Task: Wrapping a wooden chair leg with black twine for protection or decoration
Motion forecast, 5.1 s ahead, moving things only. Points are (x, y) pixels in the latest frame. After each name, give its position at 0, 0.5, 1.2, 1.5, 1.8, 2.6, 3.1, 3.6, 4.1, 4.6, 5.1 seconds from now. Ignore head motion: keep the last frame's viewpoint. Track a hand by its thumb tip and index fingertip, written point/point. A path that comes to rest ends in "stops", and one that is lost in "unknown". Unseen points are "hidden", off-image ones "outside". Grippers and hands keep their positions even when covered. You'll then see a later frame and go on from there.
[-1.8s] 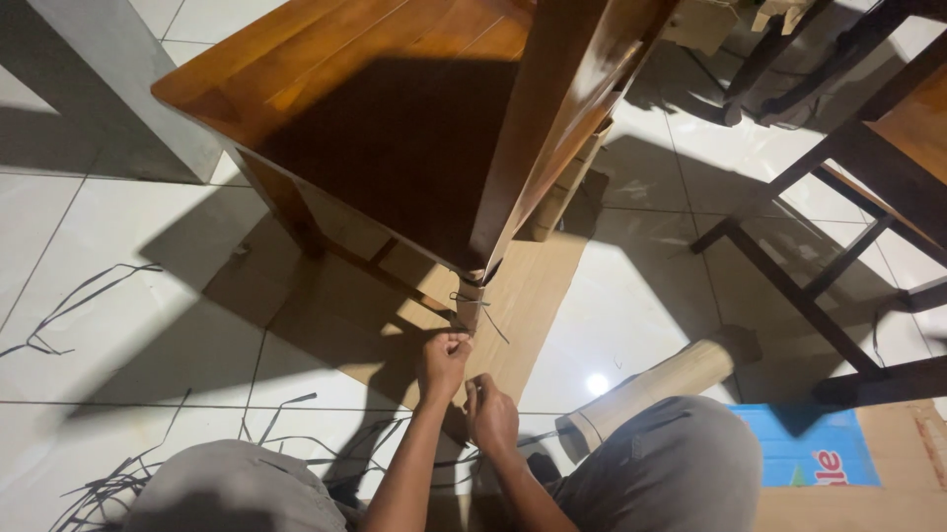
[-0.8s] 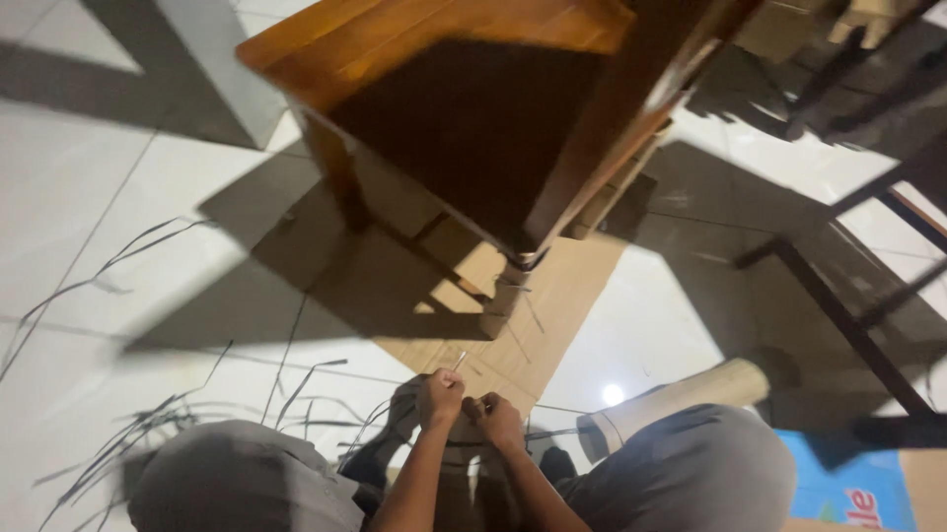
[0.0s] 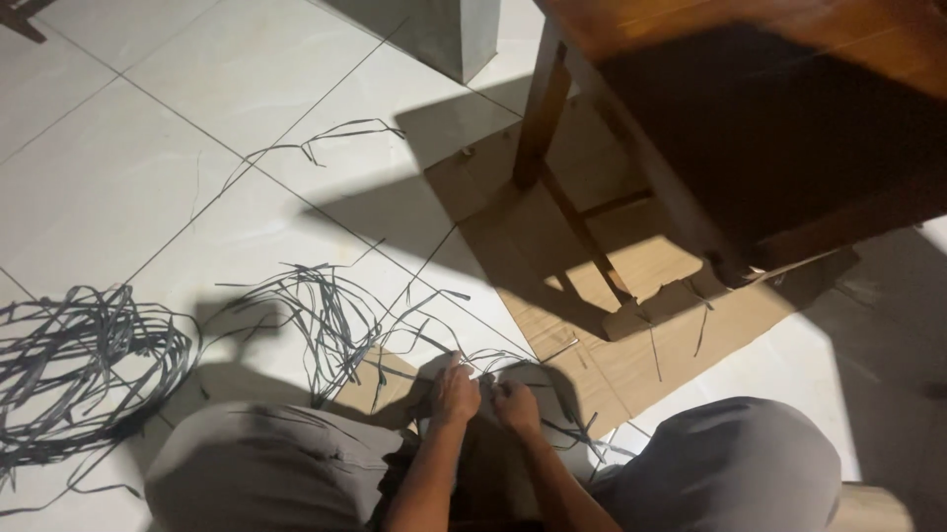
short strand of black twine: (482, 364) (481, 359) (510, 333) (557, 327) (605, 347) (638, 336) (625, 356) (620, 341) (633, 352) stops
left hand: (474, 381)/(474, 373) (457, 345)/(457, 339) (510, 323)/(511, 314) (553, 324)/(554, 310) (597, 331)/(595, 323) (600, 348)/(594, 353) (591, 353)/(582, 359) (588, 344)/(577, 346) (625, 359)/(625, 359) stops
right hand: (497, 392)/(499, 392) (510, 380)/(512, 382) (515, 348)/(509, 346) (567, 340)/(553, 336) (617, 365)/(610, 363) (665, 349)/(662, 352) (658, 346)/(646, 347) (656, 360)/(650, 351) (632, 371)/(632, 372) (646, 369)/(646, 364) (637, 350)/(634, 356)

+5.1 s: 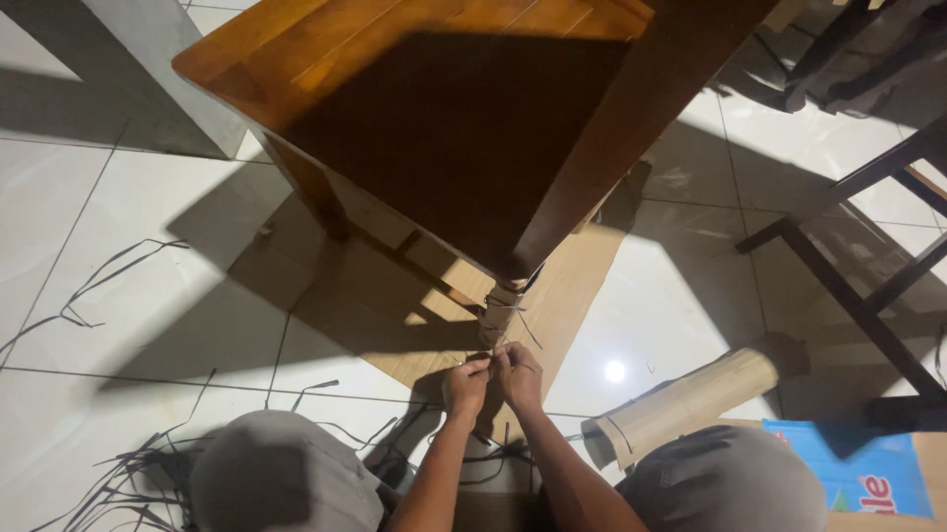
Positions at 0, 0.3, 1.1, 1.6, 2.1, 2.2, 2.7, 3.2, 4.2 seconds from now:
left hand: (489, 368)/(491, 362) (485, 370)/(487, 361) (487, 359)/(489, 360) (490, 351)/(494, 352) (493, 364)/(493, 356) (491, 359)/(489, 355) (471, 351)/(470, 360) (489, 371)/(494, 377) (493, 368)/(491, 364)
right hand: (493, 354)/(494, 360) (495, 369)/(494, 361) (498, 369)/(496, 364) (497, 360)/(494, 360) (498, 362)/(498, 359) (499, 362)/(500, 354) (510, 353)/(516, 349) (516, 350)/(512, 350) (500, 364)/(497, 369)

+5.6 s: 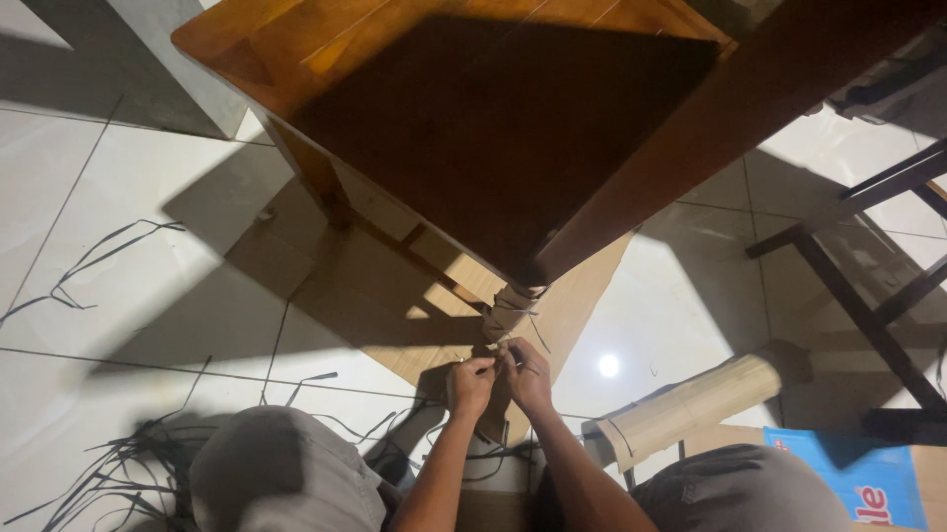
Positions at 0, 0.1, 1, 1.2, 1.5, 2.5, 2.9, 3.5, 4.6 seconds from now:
left hand: (492, 368)/(497, 361) (495, 369)/(498, 363) (496, 341)/(488, 342) (497, 341)/(492, 343) (498, 343)/(495, 344) (496, 351)/(497, 345) (496, 348)/(497, 344) (495, 341)/(494, 342) (479, 330)/(465, 333)
right hand: (501, 354)/(500, 349) (501, 357)/(500, 349) (500, 350)/(500, 347) (503, 348)/(507, 347) (504, 350)/(504, 347) (498, 351)/(500, 348) (498, 350)/(500, 348) (515, 350)/(517, 348) (547, 340)/(546, 345)

